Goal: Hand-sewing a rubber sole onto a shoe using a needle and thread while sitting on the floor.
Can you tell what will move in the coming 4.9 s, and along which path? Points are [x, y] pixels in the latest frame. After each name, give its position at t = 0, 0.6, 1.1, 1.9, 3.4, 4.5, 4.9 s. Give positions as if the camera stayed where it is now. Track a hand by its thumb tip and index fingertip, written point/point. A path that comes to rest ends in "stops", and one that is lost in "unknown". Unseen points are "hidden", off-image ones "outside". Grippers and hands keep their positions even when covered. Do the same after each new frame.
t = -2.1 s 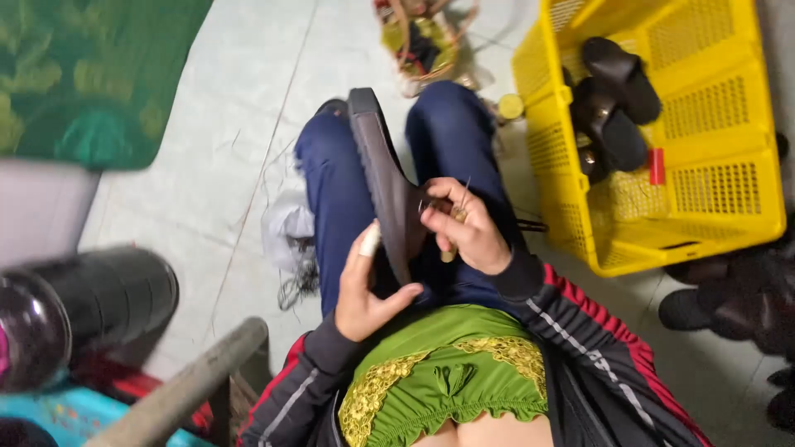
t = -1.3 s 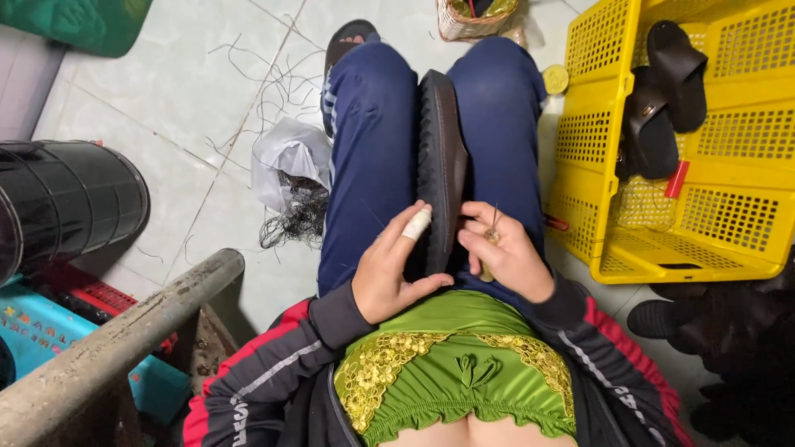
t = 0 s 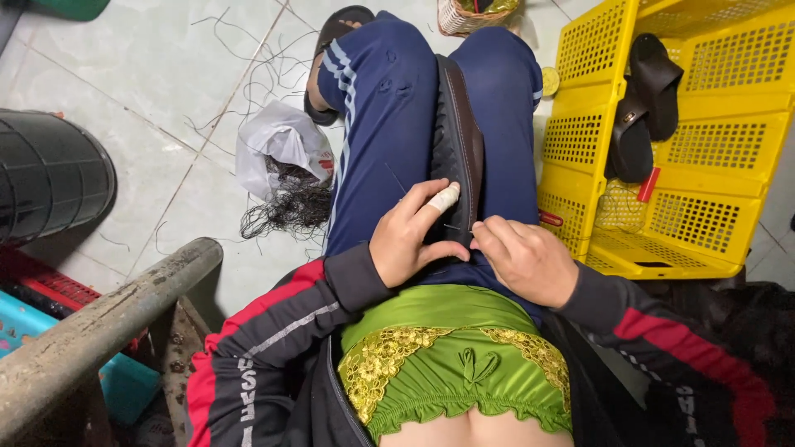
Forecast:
brown slide sandal with black rubber sole: [457, 155] [455, 143] [463, 146] [460, 146] [425, 161] [446, 149] [445, 154]
wooden-handled sewing awl: [492, 240] [522, 239] [522, 239] [498, 233] hidden hidden [496, 234]
thin dark sewing thread: [396, 181] [409, 203] [402, 190] [463, 261] [411, 233] [354, 229] [354, 229]
left hand: [470, 254]/[457, 185] [452, 239]/[449, 224] [466, 256]/[466, 240] [458, 282]/[449, 273] [337, 232]/[336, 221] [461, 250]/[439, 170] [453, 256]/[434, 174]

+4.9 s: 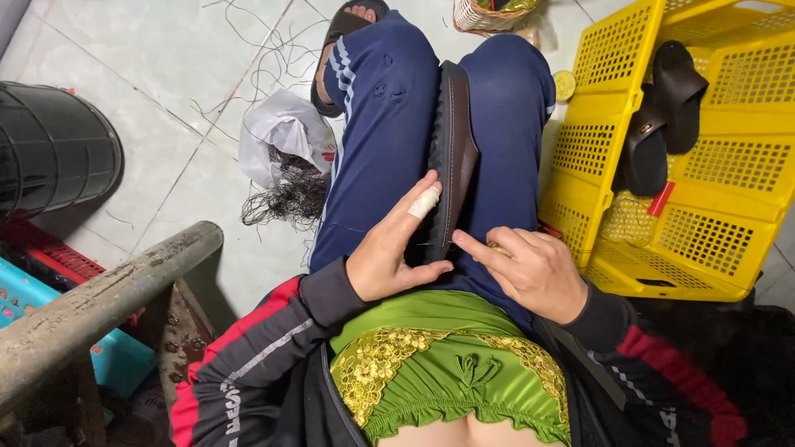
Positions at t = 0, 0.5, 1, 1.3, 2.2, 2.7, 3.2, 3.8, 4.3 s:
brown slide sandal with black rubber sole: [453, 161] [453, 159] [445, 176] [443, 183] [459, 177] [458, 183] [444, 181] [458, 179] [458, 179]
wooden-handled sewing awl: [499, 247] [482, 252] [490, 266] [478, 273] [499, 283] [497, 312] [502, 309] [507, 306] [501, 270]
thin dark sewing thread: [354, 230] [354, 230] [354, 233] [442, 270] [460, 276] [466, 306] [468, 281] [453, 276] [426, 255]
left hand: [455, 266]/[441, 183] [459, 264]/[447, 190] [441, 265]/[421, 255] [429, 273]/[437, 266] [465, 292]/[454, 288] [474, 327]/[467, 316] [433, 276]/[407, 265] [426, 181]/[443, 212] [420, 227]/[411, 170]
right hand: [484, 254]/[458, 232] [478, 256]/[453, 230] [471, 271]/[476, 254] [465, 276]/[461, 259] [475, 285]/[470, 273] [477, 322]/[473, 320] [605, 278]/[591, 236] [489, 294]/[463, 288] [494, 277]/[463, 259]

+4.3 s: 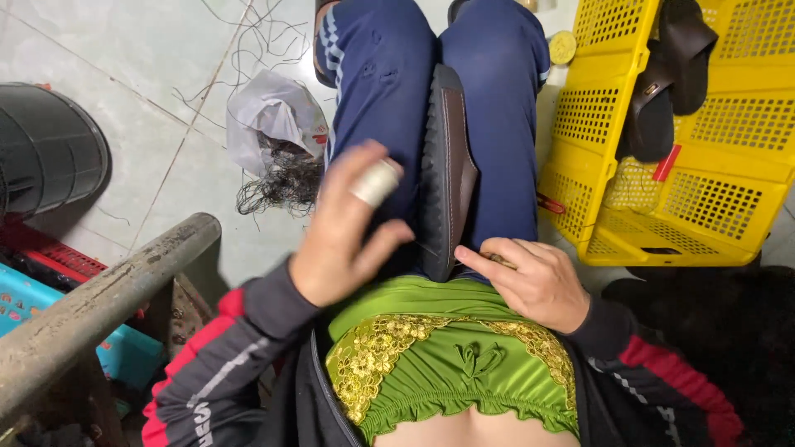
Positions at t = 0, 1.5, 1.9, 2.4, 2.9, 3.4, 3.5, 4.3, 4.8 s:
brown slide sandal with black rubber sole: [446, 171] [434, 170] [435, 166] [432, 163] [439, 170] [434, 173] [434, 173] [436, 167] [433, 164]
wooden-handled sewing awl: [501, 260] [478, 260] [481, 258] [509, 271] [509, 283] [510, 294] [503, 296] [497, 254] [480, 255]
thin dark sewing thread: [419, 251] [425, 256] [427, 247] [465, 277] [500, 251] [458, 273] [450, 273] [354, 209] [427, 255]
left hand: [408, 224]/[393, 163] [446, 273]/[427, 217] [435, 264]/[433, 242] [454, 272]/[463, 260] [438, 289]/[443, 258] [413, 217]/[443, 235] [421, 169]/[454, 195] [440, 262]/[430, 194] [428, 283]/[427, 277]
right hand: [492, 268]/[459, 250] [467, 264]/[453, 242] [463, 264]/[457, 245] [509, 283]/[476, 261] [777, 192]/[746, 180] [483, 297]/[469, 285] [482, 288]/[460, 279] [493, 255]/[454, 238] [461, 261]/[460, 240]

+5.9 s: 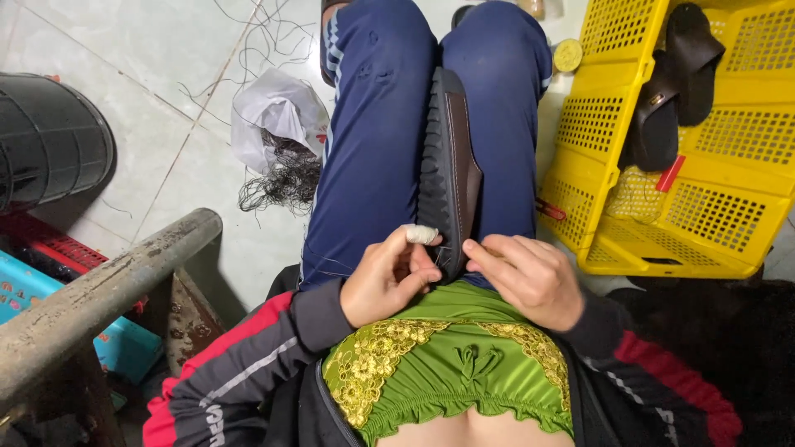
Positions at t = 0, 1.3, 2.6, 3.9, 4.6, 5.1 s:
wooden-handled sewing awl: [492, 260] [496, 271] [506, 259] [491, 262] [508, 257] [505, 260]
thin dark sewing thread: [442, 258] [459, 266] [409, 243] [445, 261] [460, 261] [461, 267]
left hand: [439, 267]/[434, 237] [435, 284]/[447, 273] [364, 130]/[359, 156] [443, 272]/[442, 236] [453, 276]/[454, 274] [453, 274]/[448, 274]
right hand: [476, 256]/[466, 242] [492, 278]/[485, 265] [491, 269]/[466, 248] [479, 264]/[472, 245] [494, 268]/[475, 255] [514, 261]/[496, 247]

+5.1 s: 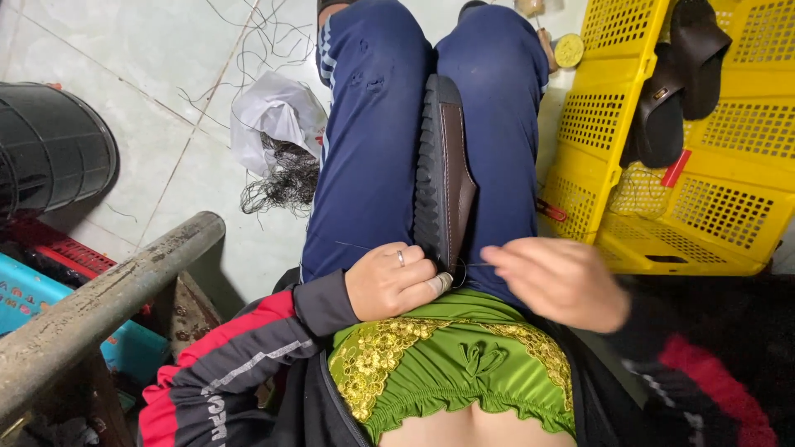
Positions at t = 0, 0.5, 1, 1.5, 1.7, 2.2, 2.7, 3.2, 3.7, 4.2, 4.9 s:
wooden-handled sewing awl: [503, 264] [510, 276] [516, 289] [507, 254] [508, 256] [481, 258] [488, 255] [508, 261] [514, 268] [521, 276] [507, 242]
thin dark sewing thread: [460, 271] [485, 253] [464, 275] [388, 230] [356, 218] [356, 218] [436, 247] [468, 267] [470, 248] [464, 261] [417, 228]
left hand: [449, 282]/[445, 281] [437, 274]/[429, 230] [430, 218]/[452, 246] [340, 160]/[328, 126] [442, 269]/[433, 201] [449, 271]/[426, 225] [431, 265]/[432, 231] [449, 274]/[459, 258] [443, 285]/[431, 228] [430, 209]/[450, 239] [426, 236]/[415, 178]
right hand: [513, 265]/[494, 251] [724, 184]/[709, 178] [486, 291]/[473, 288] [494, 261]/[463, 245] [496, 258]/[465, 244] [469, 261]/[457, 248] [475, 258]/[465, 241] [500, 278]/[482, 257] [657, 206]/[658, 191] [491, 280]/[480, 271] [496, 246]/[462, 234]

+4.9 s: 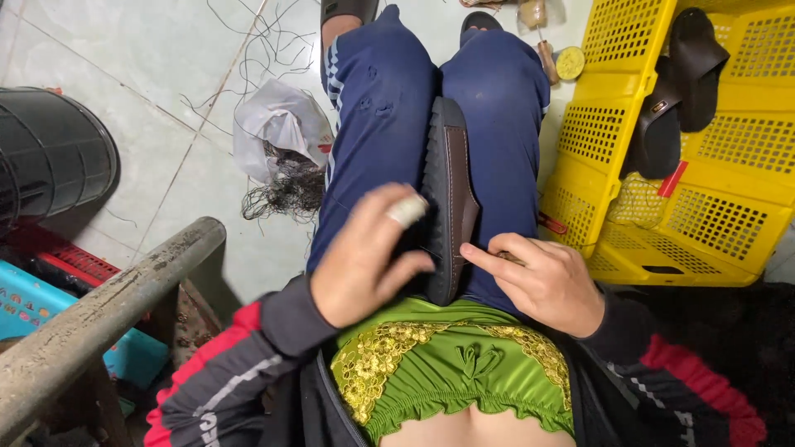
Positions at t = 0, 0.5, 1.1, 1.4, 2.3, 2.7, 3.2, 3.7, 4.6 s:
wooden-handled sewing awl: [509, 257] [499, 263] [486, 264] [505, 260] [522, 283] [530, 294] [494, 276] [498, 260] [488, 258]
thin dark sewing thread: [419, 242] [347, 224] [438, 253] [436, 257] [469, 264] [466, 278] [418, 235] [357, 219] [438, 249]
left hand: [428, 252]/[417, 195] [447, 282]/[433, 221] [433, 276]/[446, 262] [451, 275]/[444, 251] [447, 290]/[444, 263] [434, 269]/[442, 285] [406, 151]/[405, 195] [441, 273]/[431, 212] [432, 268]/[437, 237]
right hand: [498, 260]/[464, 249] [498, 266]/[459, 253] [473, 272]/[468, 248] [499, 269]/[469, 252] [650, 213]/[647, 194] [499, 299]/[486, 290] [482, 276]/[464, 265] [497, 261]/[461, 245] [478, 261]/[466, 242]

